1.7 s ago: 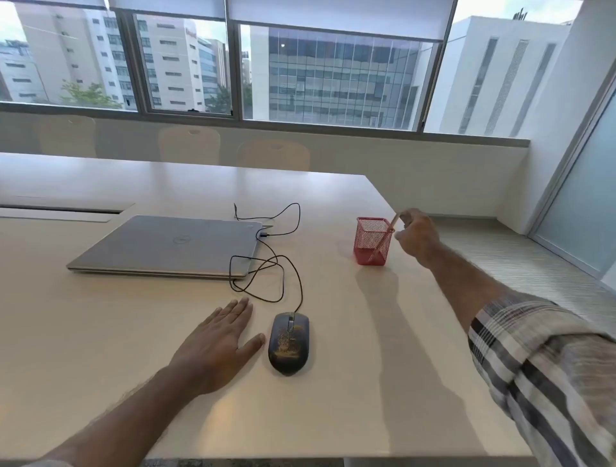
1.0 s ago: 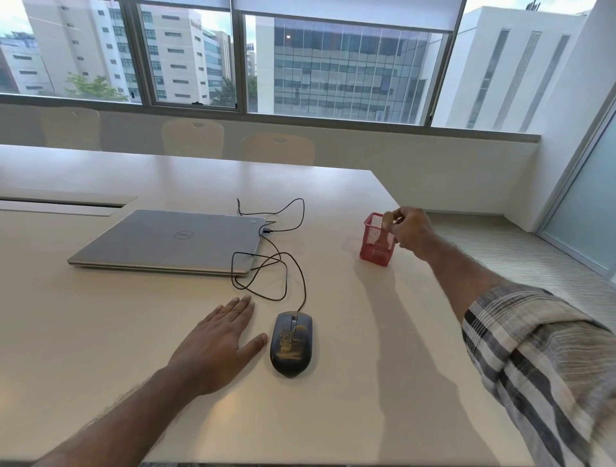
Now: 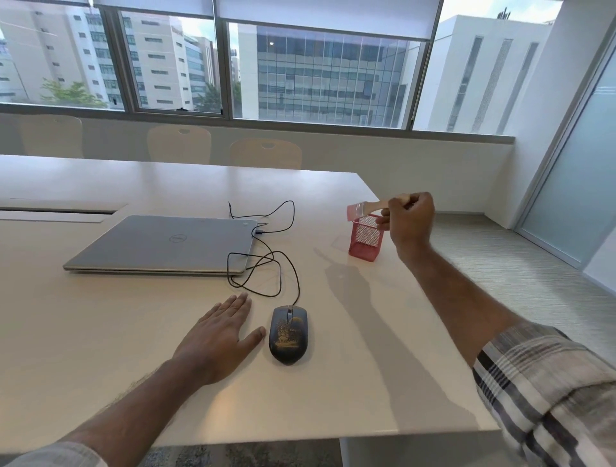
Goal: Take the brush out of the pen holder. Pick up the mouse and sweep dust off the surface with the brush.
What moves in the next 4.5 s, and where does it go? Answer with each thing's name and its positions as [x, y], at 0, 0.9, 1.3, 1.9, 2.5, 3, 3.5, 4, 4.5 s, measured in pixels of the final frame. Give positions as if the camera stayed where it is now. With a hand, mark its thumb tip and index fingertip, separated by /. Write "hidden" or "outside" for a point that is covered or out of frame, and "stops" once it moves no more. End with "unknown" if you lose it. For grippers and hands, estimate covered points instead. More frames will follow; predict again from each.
wooden-handled brush with pink bristles: [373, 206] [353, 288] [340, 301] [328, 299] [343, 320] [329, 381] outside outside outside
black wired computer mouse: [288, 334] [288, 334] [289, 332] [295, 332] [309, 365] [284, 442] outside outside outside
left hand: [262, 324]/[247, 289] [285, 363]/[267, 297] [294, 364]/[274, 296] [301, 371]/[275, 300] [330, 420]/[286, 323] outside/[270, 375] outside outside outside
right hand: [397, 204]/[402, 200] [348, 308]/[347, 303] [340, 314]/[330, 318] [333, 312]/[322, 322] [350, 338]/[343, 352] [335, 410]/[328, 417] outside outside outside

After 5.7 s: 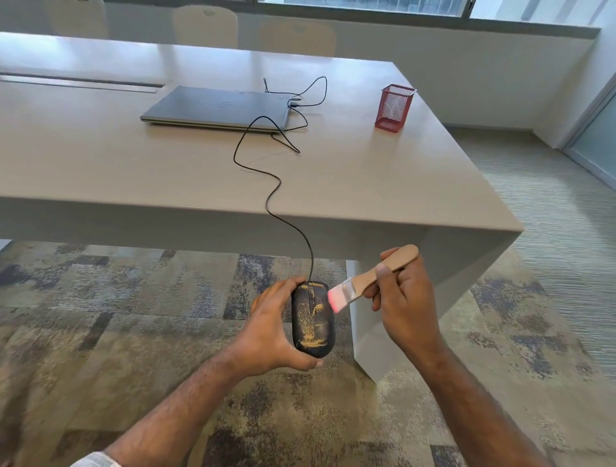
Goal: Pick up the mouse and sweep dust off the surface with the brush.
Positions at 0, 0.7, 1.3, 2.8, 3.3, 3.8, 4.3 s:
black wired computer mouse: [313, 319] [315, 323] [315, 327] [319, 339] [318, 335] stops
left hand: [317, 366]/[307, 276] [318, 371]/[310, 280] [321, 377]/[312, 283] [324, 394]/[319, 297] [323, 386]/[317, 291] [319, 376]/[308, 286] [323, 382]/[314, 287]

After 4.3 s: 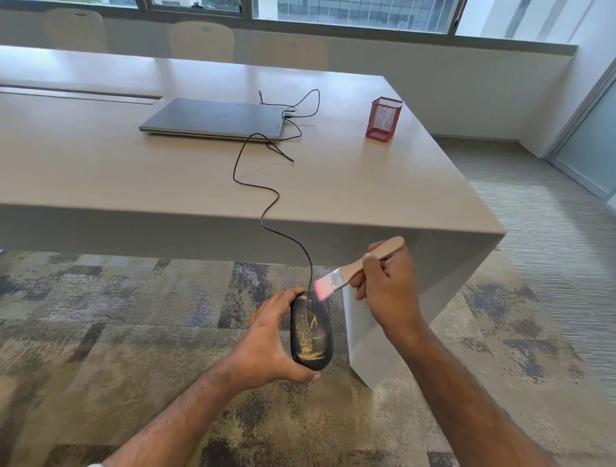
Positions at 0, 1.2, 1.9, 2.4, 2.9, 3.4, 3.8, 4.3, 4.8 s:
wooden-handled brush with pink bristles: [356, 269] [358, 283] [358, 289] [345, 305] [352, 306] [335, 313] [353, 302] [362, 297] [348, 292]
black wired computer mouse: [312, 330] [303, 318] [301, 317] [298, 317] [296, 316] [296, 318] [295, 321] [294, 321] [295, 328]
left hand: [317, 379]/[308, 288] [310, 363]/[297, 283] [309, 361]/[294, 285] [306, 360]/[290, 285] [306, 360]/[288, 286] [304, 362]/[288, 285] [303, 366]/[287, 287] [303, 369]/[289, 287] [301, 377]/[288, 289]
right hand: [368, 252]/[366, 254] [368, 269]/[366, 269] [367, 276]/[367, 273] [351, 295]/[350, 292] [361, 297]/[359, 291] [343, 301]/[341, 299] [365, 289]/[361, 287] [376, 285]/[372, 284] [362, 279]/[357, 277]

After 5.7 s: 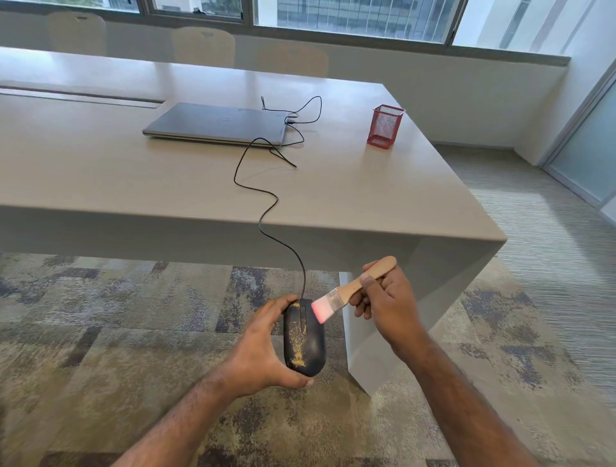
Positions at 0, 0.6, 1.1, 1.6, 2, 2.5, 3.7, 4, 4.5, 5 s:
wooden-handled brush with pink bristles: [351, 288] [358, 282] [361, 289] [355, 293] [365, 297] [364, 298] [338, 276] [346, 271] [345, 273] [341, 279]
black wired computer mouse: [304, 336] [306, 338] [301, 324] [302, 319] [302, 317] [300, 314] [302, 331] [301, 332] [308, 339] [301, 330]
left hand: [310, 386]/[299, 296] [314, 388]/[301, 296] [305, 368]/[294, 289] [310, 364]/[296, 286] [311, 362]/[295, 288] [309, 360]/[293, 287] [308, 376]/[298, 292] [306, 378]/[297, 292] [312, 387]/[308, 297] [304, 373]/[296, 296]
right hand: [365, 275]/[361, 276] [369, 267]/[368, 267] [374, 276]/[371, 276] [369, 281]/[366, 279] [377, 286]/[374, 282] [378, 290]/[374, 282] [347, 263]/[344, 259] [356, 259]/[354, 255] [355, 259]/[353, 258] [346, 272]/[342, 265]

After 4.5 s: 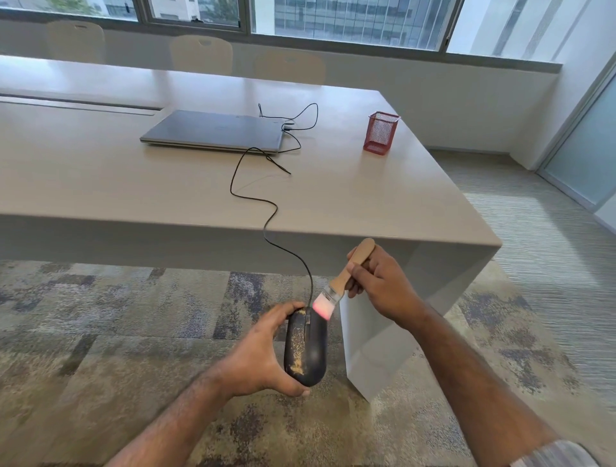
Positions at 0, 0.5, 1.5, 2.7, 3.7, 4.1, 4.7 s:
wooden-handled brush with pink bristles: [342, 279] [337, 286] [352, 310] [328, 321] [322, 315] [329, 306] [328, 306]
black wired computer mouse: [305, 346] [299, 336] [296, 337] [303, 332] [308, 330] [308, 331] [309, 337]
left hand: [309, 394]/[305, 304] [301, 380]/[293, 303] [300, 385]/[290, 297] [308, 376]/[296, 295] [313, 374]/[304, 294] [312, 376]/[308, 295] [314, 383]/[304, 299]
right hand: [352, 265]/[350, 264] [343, 278]/[338, 271] [355, 303]/[360, 301] [332, 299]/[335, 306] [324, 296]/[328, 298] [331, 284]/[335, 287] [332, 280]/[337, 286]

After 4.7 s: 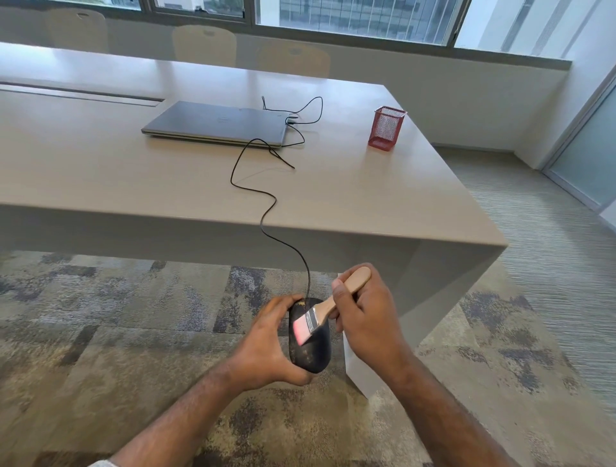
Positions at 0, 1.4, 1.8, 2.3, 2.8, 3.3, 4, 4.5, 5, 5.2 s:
wooden-handled brush with pink bristles: [330, 304] [324, 307] [327, 293] [323, 300] [339, 294] [334, 300] [351, 311] [341, 321] stops
black wired computer mouse: [310, 335] [312, 338] [310, 337] [313, 336] [316, 342] [318, 344] [313, 338] [306, 337] [307, 325] [306, 320]
left hand: [314, 381]/[305, 296] [317, 382]/[308, 297] [315, 381]/[310, 298] [318, 380]/[313, 297] [324, 388]/[318, 299] [324, 389]/[320, 303] [319, 387]/[314, 295] [302, 387]/[308, 293] [304, 371]/[302, 290] [317, 370]/[289, 289]
right hand: [335, 278]/[339, 284] [327, 281]/[331, 286] [330, 269]/[335, 275] [327, 274]/[330, 280] [348, 270]/[350, 277] [345, 276]/[347, 281] [351, 296]/[341, 305] [327, 309]/[318, 325] [331, 307]/[324, 317] [333, 304]/[325, 313]

